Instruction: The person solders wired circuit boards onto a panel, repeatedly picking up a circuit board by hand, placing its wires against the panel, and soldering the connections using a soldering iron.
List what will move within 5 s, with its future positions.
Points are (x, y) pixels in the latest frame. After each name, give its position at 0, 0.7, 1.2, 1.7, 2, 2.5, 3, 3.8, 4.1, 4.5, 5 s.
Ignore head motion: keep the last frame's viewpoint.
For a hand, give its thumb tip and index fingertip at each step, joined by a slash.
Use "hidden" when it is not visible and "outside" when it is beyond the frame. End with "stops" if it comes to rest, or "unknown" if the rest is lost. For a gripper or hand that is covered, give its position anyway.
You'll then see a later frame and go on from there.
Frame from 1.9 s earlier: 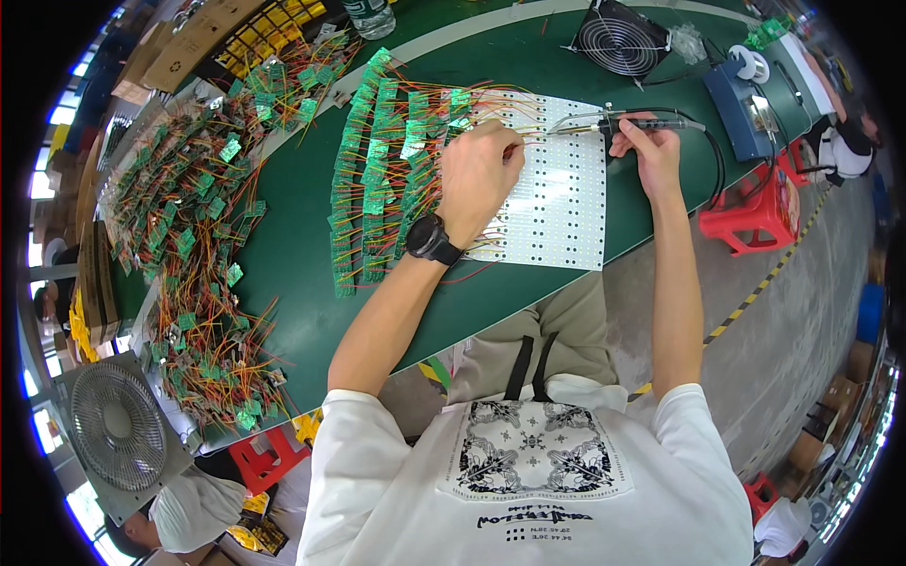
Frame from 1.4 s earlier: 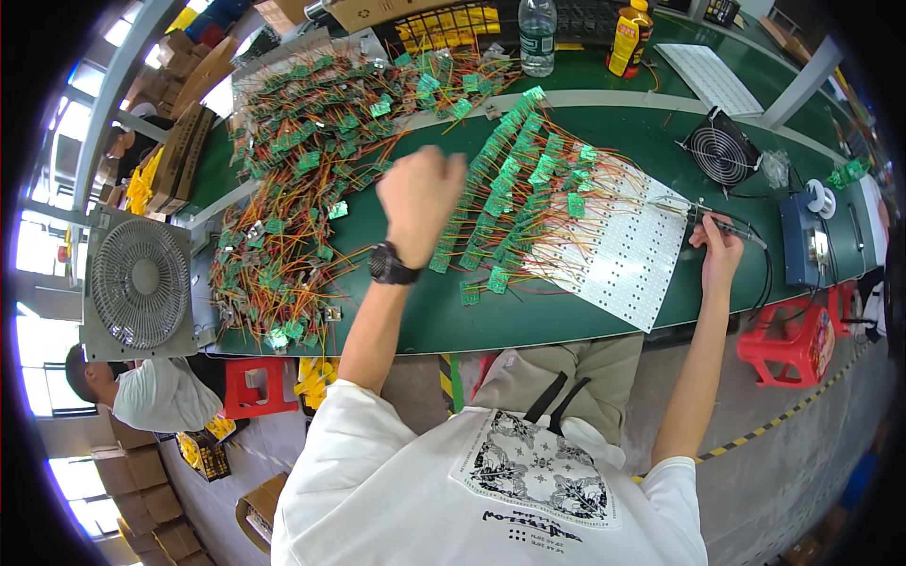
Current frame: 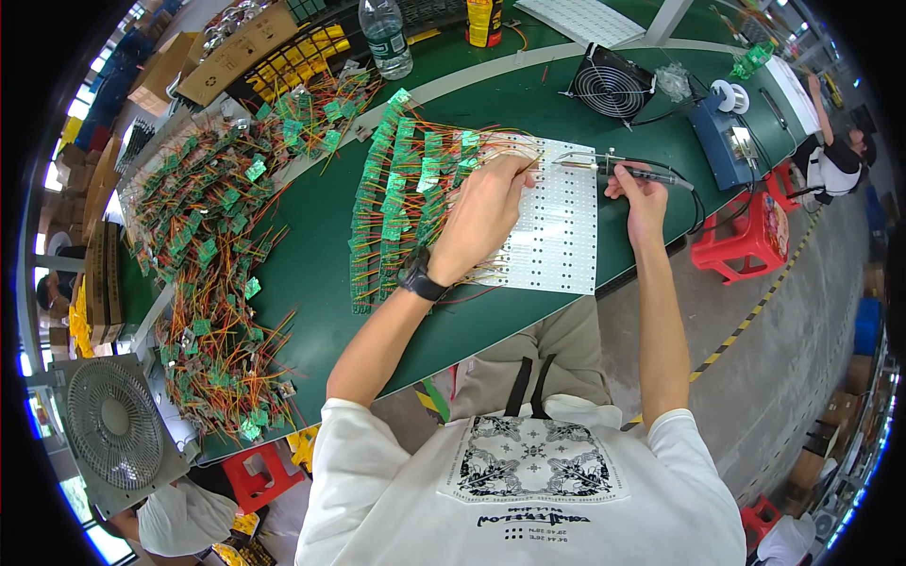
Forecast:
left hand: (528, 175)/(527, 164) (521, 184)/(519, 180) (522, 184)/(520, 180) (523, 184)/(520, 181) (524, 184)/(522, 180) (542, 201)/(534, 196) (522, 193)/(518, 190) (523, 194)/(516, 191) (523, 194)/(516, 191) (521, 194)/(520, 178) (290, 226)/(284, 239)

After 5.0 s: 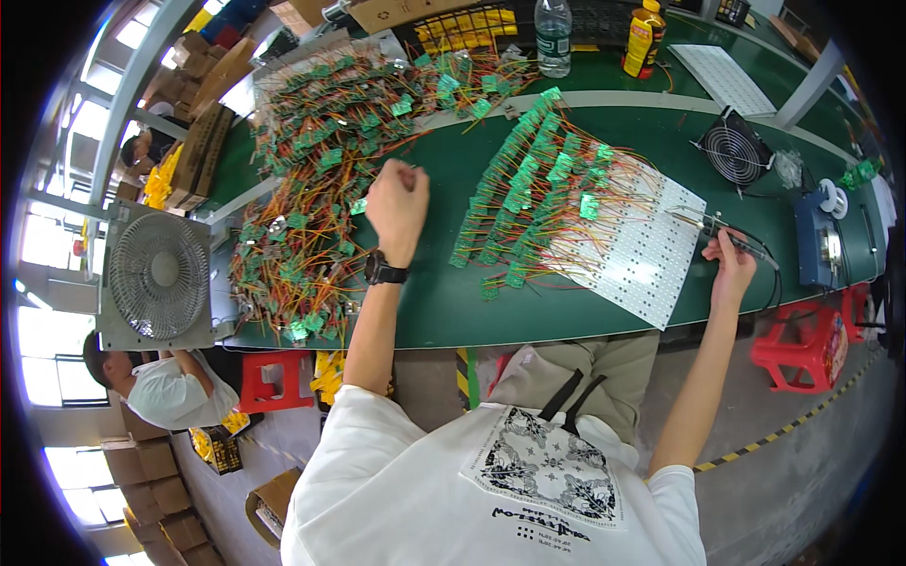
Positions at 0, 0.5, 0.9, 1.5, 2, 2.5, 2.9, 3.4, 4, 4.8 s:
green wired circuit board: (358, 207) (390, 187) (437, 222) (617, 256) hidden hidden hidden hidden hidden hidden
left hand: (421, 167)/(411, 175) (386, 178)/(371, 176) (426, 196)/(429, 195) (653, 230)/(650, 225) (643, 226)/(641, 221) (630, 230)/(631, 226) (629, 230)/(629, 226) (629, 230)/(628, 226) (647, 219)/(640, 226) (635, 225)/(634, 220)

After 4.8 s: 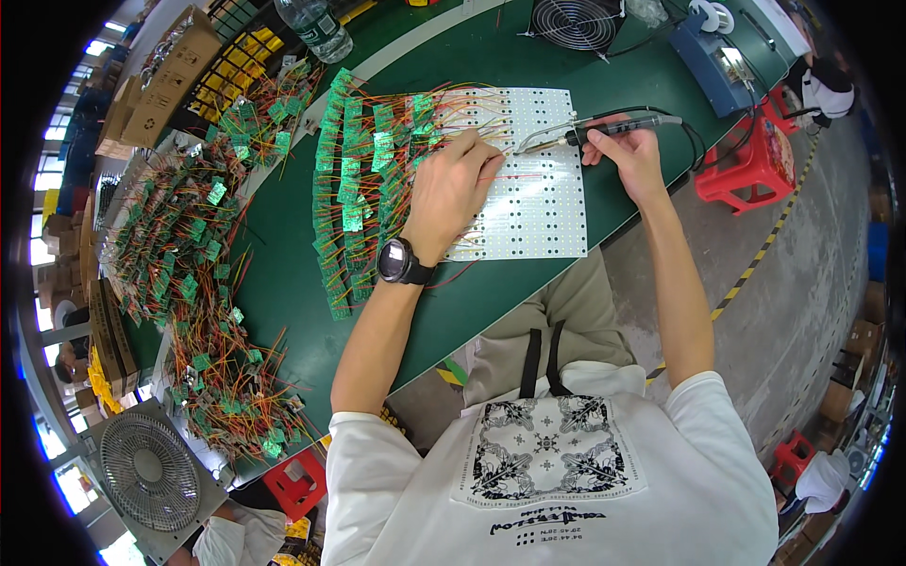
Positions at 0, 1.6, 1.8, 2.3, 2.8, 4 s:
left hand: (497, 162)/(492, 157) (504, 172)/(497, 167) (498, 168)/(491, 162) (496, 166)/(490, 161) (497, 165)/(490, 161) (583, 294)/(564, 235)
right hand: (592, 135)/(587, 123) (592, 132)/(588, 123) (590, 135)/(586, 124) (591, 136)/(587, 126) (590, 136)/(586, 127) (601, 115)/(599, 110)

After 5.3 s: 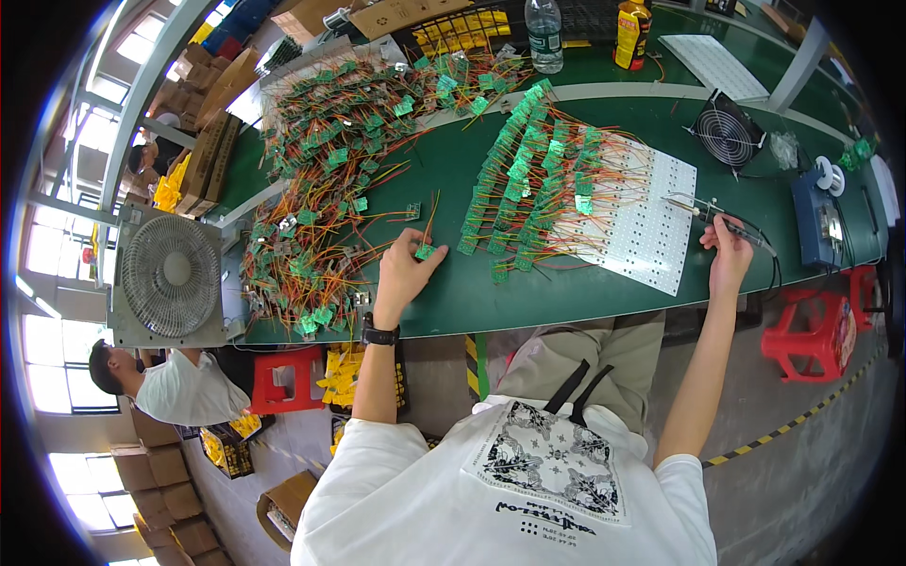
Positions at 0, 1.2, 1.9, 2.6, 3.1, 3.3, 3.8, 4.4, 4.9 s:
left hand: (439, 245)/(421, 244) (621, 205)/(621, 203) (630, 214)/(626, 212) (626, 208)/(622, 205) (627, 207)/(623, 205) (626, 207)/(623, 205) (633, 194)/(622, 198) (630, 206)/(621, 210) (633, 194)/(633, 195)

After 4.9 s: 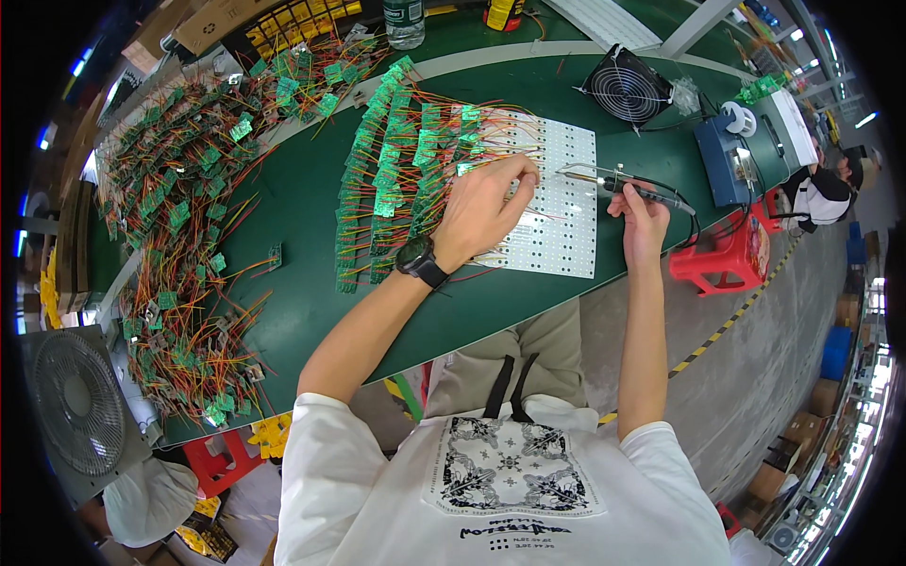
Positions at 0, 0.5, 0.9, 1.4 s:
left hand: (530, 179)/(529, 178) (534, 182)/(532, 170) (530, 182)/(522, 185) (539, 233)/(525, 221)

